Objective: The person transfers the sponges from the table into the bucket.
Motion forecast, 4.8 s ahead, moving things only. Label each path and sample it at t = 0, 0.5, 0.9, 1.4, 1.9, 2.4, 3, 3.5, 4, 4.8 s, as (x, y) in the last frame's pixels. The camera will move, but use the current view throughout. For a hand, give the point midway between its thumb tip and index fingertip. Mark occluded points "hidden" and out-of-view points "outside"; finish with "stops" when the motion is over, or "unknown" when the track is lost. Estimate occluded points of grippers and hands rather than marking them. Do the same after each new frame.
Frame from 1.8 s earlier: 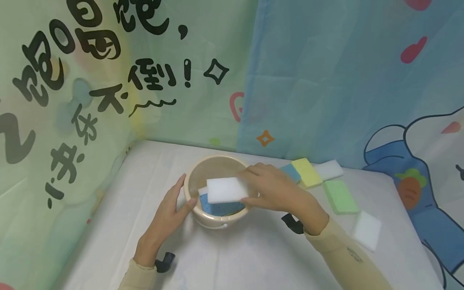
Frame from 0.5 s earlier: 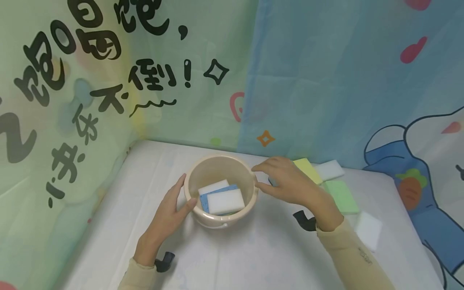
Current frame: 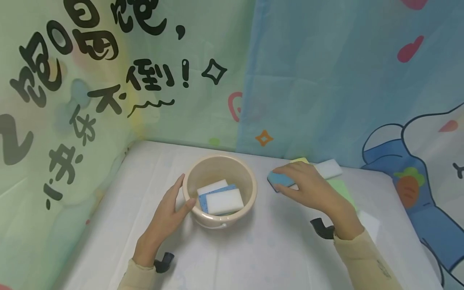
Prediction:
blue sponge: (281, 180) (281, 180) (281, 180) (281, 180) (282, 177) (281, 177) (281, 177) (282, 179) (278, 179) (275, 167)
right hand: (287, 177) (298, 179) (300, 178) (299, 176) (297, 174) (295, 174) (294, 174) (295, 175) (292, 176) (289, 166)

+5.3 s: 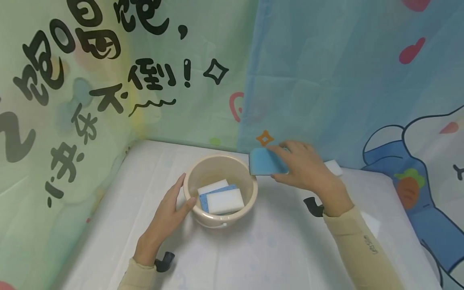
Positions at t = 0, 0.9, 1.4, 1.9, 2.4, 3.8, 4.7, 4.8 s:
blue sponge: (268, 161) (218, 172) (216, 177) (215, 184) stops
right hand: (282, 161) (236, 169) (232, 173) (234, 175) (254, 169) (323, 180) (350, 191) (350, 193)

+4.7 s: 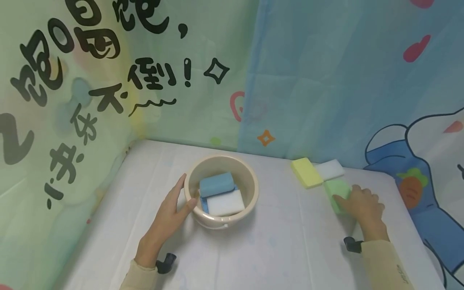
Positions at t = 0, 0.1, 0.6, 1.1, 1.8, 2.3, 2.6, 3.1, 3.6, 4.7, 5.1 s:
green sponge: (339, 195) (338, 195) (339, 194) (337, 194) (330, 186) (322, 179) (317, 176) (302, 167) (281, 164) (228, 184) (220, 195)
right hand: (352, 191) (352, 193) (350, 195) (351, 195) (345, 187) (337, 181) (332, 178) (317, 170) (298, 166) (247, 181) (240, 190)

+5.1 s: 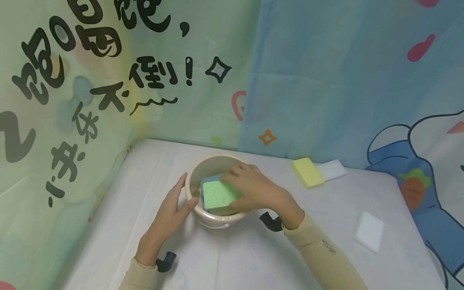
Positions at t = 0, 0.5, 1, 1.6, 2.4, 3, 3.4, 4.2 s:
right hand: (241, 190) (242, 194) (253, 185) (277, 179) (318, 188) (340, 200) (357, 212) (379, 225)

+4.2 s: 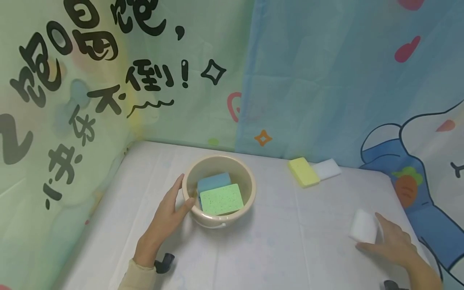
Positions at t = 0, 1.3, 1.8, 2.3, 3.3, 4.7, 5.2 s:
white sponge: (364, 227) (356, 224) (337, 210) (315, 199) (253, 177) (208, 184) (207, 184)
right hand: (373, 223) (366, 220) (349, 208) (328, 196) (268, 178) (233, 176) (246, 171)

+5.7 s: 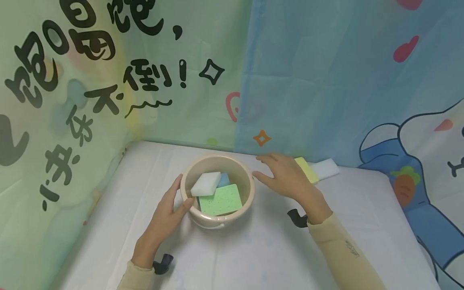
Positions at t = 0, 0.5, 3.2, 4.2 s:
white sponge: (325, 168) (325, 168) (322, 169) (316, 173)
right hand: (270, 165) (300, 165) (334, 174) (329, 176)

